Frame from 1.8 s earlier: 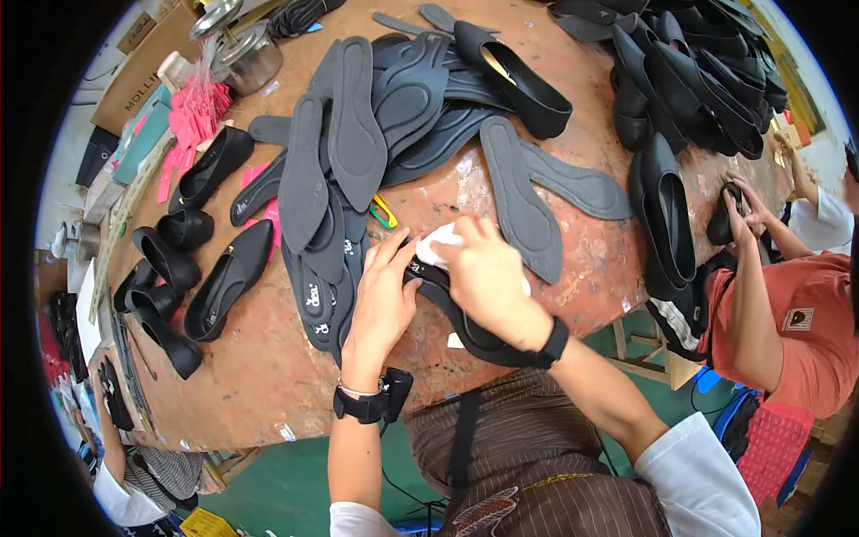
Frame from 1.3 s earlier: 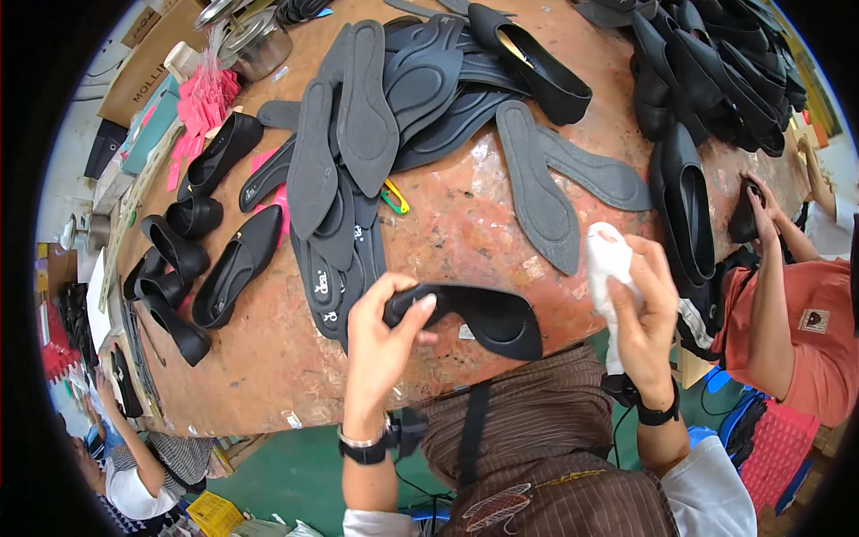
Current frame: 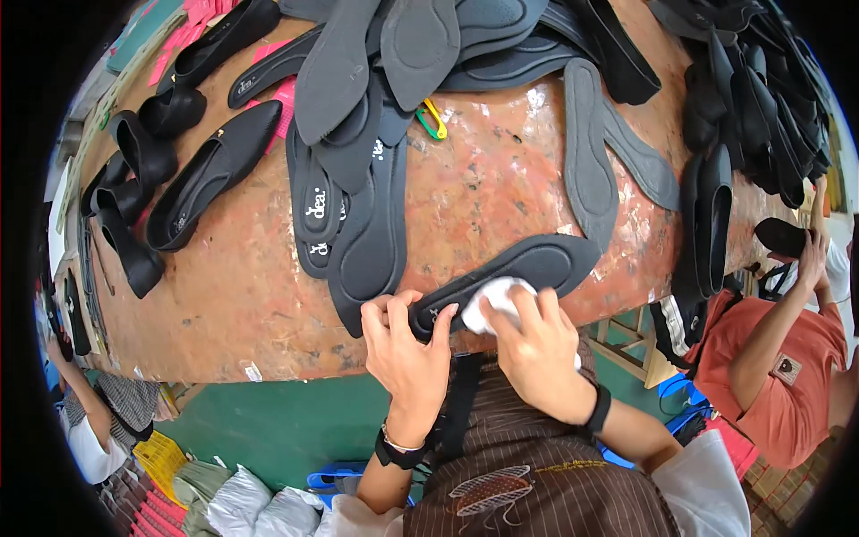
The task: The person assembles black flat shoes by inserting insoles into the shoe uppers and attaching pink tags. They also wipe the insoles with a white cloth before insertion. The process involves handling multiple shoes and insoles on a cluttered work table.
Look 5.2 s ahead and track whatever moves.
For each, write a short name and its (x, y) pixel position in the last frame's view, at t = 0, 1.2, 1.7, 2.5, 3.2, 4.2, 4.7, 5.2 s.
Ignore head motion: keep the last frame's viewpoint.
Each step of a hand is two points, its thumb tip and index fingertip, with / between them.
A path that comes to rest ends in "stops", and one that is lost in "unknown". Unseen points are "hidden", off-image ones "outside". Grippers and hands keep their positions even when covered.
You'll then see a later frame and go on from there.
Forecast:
black insole with white logo: (499, 277) (497, 281) (497, 278) (501, 273) (501, 273) (510, 270) (506, 279) (524, 264)
white cloth: (494, 303) (545, 278) (526, 271) (502, 295) (497, 297) (526, 278) (570, 232) (519, 284)
left hand: (442, 309)/(413, 299) (448, 310)/(418, 299) (488, 319)/(483, 311) (412, 346)/(407, 348) (406, 329)/(406, 323) (432, 318)/(426, 298) (417, 308)/(420, 287) (454, 298)/(448, 274)
right hand: (497, 329)/(487, 292) (538, 316)/(517, 301) (545, 304)/(529, 286) (497, 312)/(487, 286) (488, 312)/(481, 281) (530, 293)/(528, 279) (547, 267)/(552, 253) (521, 293)/(522, 271)

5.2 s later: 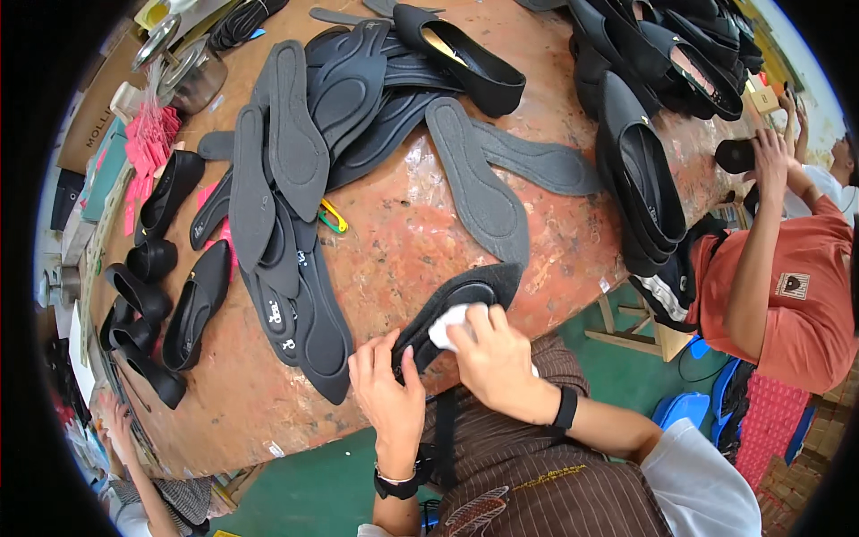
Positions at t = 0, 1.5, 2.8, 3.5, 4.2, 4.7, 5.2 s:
black insole with white logo: (454, 306) (418, 348) (429, 116) stops
white cloth: (451, 326) (508, 222) (495, 232) (491, 214) (503, 200) (573, 151) (517, 214)
black flat shoe with gold ornament: (642, 164) (642, 164) (384, 299) (356, 300) stops
black pointed flat shoe: (196, 305) (196, 305) (202, 309) (137, 330) stops
bunch of pink tags: hidden hidden (138, 141) (139, 133) (148, 136) (110, 159) (497, 257)
left hand: (406, 353)/(394, 335) (379, 366)/(359, 331) (235, 311)/(207, 264) (170, 153)/(154, 149) (155, 162)/(149, 147) (97, 190)/(92, 167) (485, 231)/(452, 185)
right hand: (462, 331)/(455, 312) (502, 232)/(511, 194) (455, 371)/(482, 346) (538, 252)/(531, 229) (502, 286)/(488, 258) (578, 200)/(566, 183) (574, 246)/(566, 231)

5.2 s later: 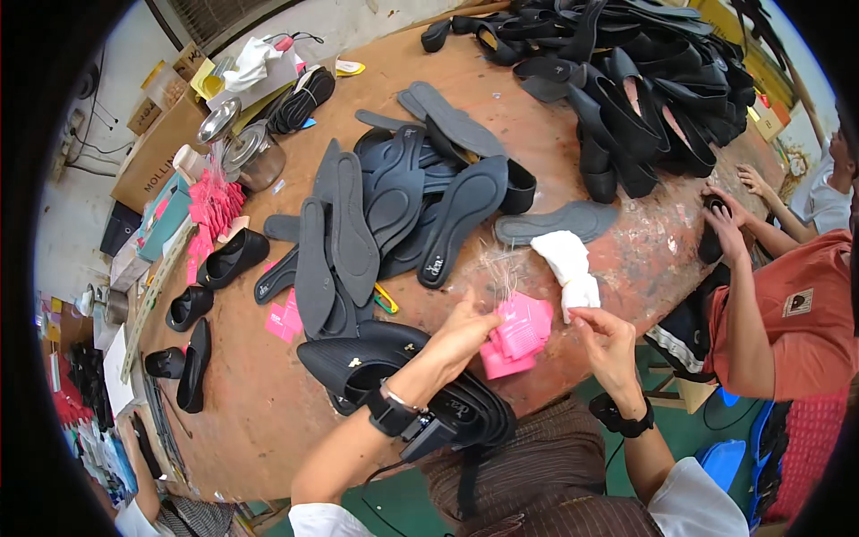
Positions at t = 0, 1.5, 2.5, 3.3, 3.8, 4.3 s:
black flat shoe with gold ornament: (383, 376) (408, 390) (412, 374) stops
bunch of pink tags: (515, 333) (485, 318) stops
left hand: (505, 313)/(481, 275) (400, 404)/(377, 387) (397, 387)/(394, 389) (399, 384)/(394, 383) (396, 396)/(395, 395) (398, 393)/(387, 386)
right hand: (581, 320)/(574, 307) (493, 240)/(494, 231) (421, 387)/(428, 383) (416, 381)/(423, 379) (416, 382)/(421, 380) (412, 380)/(416, 376)

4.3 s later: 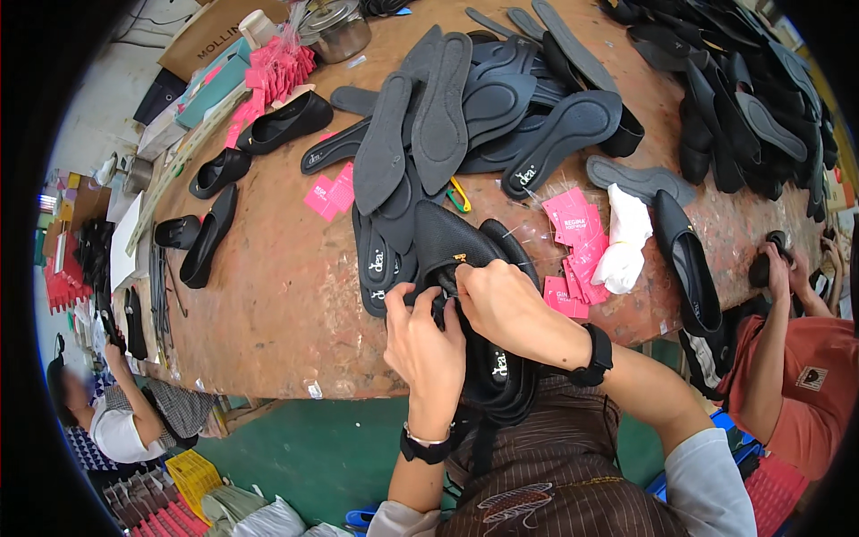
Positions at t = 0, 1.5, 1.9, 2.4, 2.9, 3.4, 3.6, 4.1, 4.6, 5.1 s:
pink tag: hidden hidden (575, 330) (516, 359) (480, 359) (463, 356) (482, 341) (464, 334) (454, 346) (459, 349)
left hand: (444, 304)/(433, 292) (444, 306)/(440, 300) (451, 309)/(454, 307) (442, 302)/(446, 301) (407, 299)/(423, 303) (408, 298)/(422, 297) (422, 298)/(432, 290) (436, 311)/(422, 276) (424, 308)/(403, 283) (424, 310)/(399, 287)
right hand: (466, 292)/(470, 289) (467, 301)/(471, 298) (527, 337)/(511, 334) (491, 330)/(481, 311) (469, 344)/(448, 316) (463, 336)/(441, 323) (454, 314)/(449, 306) (449, 298)/(449, 289) (445, 307)/(445, 302) (438, 308)/(440, 303)

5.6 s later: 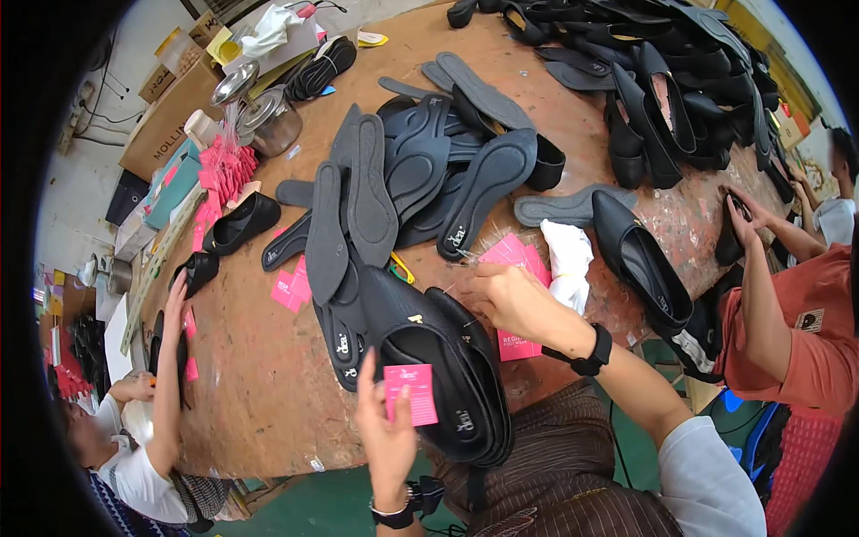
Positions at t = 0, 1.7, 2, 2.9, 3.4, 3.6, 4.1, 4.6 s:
black flat shoe with gold ornament: (429, 360) (235, 390) stops
black flat shoe with gold ornament: (472, 349) (435, 368) (435, 369) stops
pink tag: hidden hidden (529, 363) (504, 327) (476, 393) (465, 395) (439, 399) (429, 405)
left hand: (411, 386)/(369, 348) (412, 379)/(410, 376) (413, 383)/(407, 371) (409, 379)/(406, 373) (394, 379)/(395, 377) (388, 384)/(395, 381) (376, 385)/(382, 379) (397, 386)/(378, 364)
right hand: (480, 300)/(466, 295) (438, 375)/(441, 369) (434, 373)/(438, 367) (426, 370)/(430, 365) (463, 376)/(439, 365) (427, 403)/(404, 365) (418, 378)/(404, 373) (411, 378)/(407, 370)

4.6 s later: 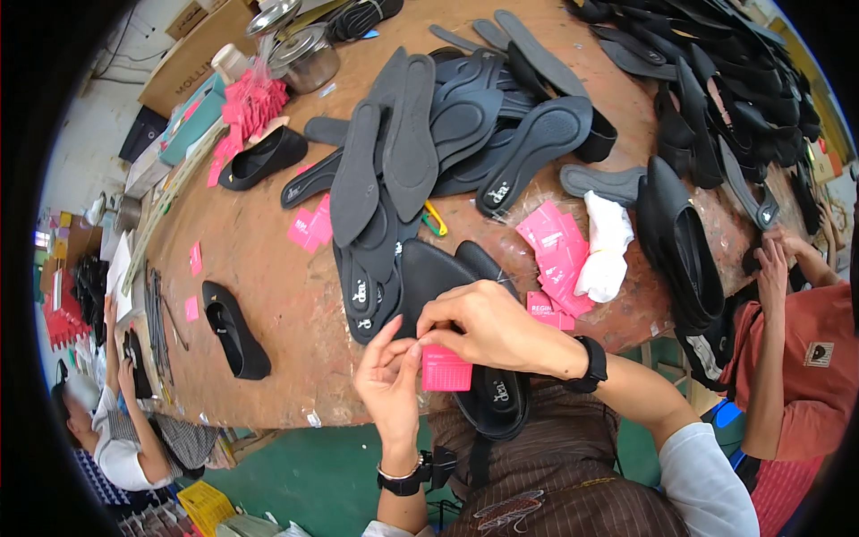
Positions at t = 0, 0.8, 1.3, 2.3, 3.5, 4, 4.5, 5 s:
black flat shoe with gold ornament: (459, 333) (459, 333) (275, 338) (211, 327) stops
black flat shoe with gold ornament: (486, 268) (486, 268) (486, 268) (485, 333) stops
pink tag: (446, 368) (443, 348) (252, 347) (214, 376) stops
pink tag: hidden hidden hidden (560, 336) (564, 334) (530, 364) (507, 371) (502, 365)
left hand: (415, 344)/(397, 318) (415, 349)/(366, 316) (264, 359)/(216, 330) (458, 360)/(458, 324) (474, 342)/(464, 344) (454, 332)/(451, 339) (466, 353)/(471, 336) (468, 362)/(454, 321)
right hand: (434, 337)/(431, 328) (482, 279)/(477, 260) (517, 265)/(510, 256) (480, 357)/(484, 354) (500, 355)/(500, 351) (514, 374)/(493, 361) (495, 355)/(482, 341) (479, 359)/(483, 349)

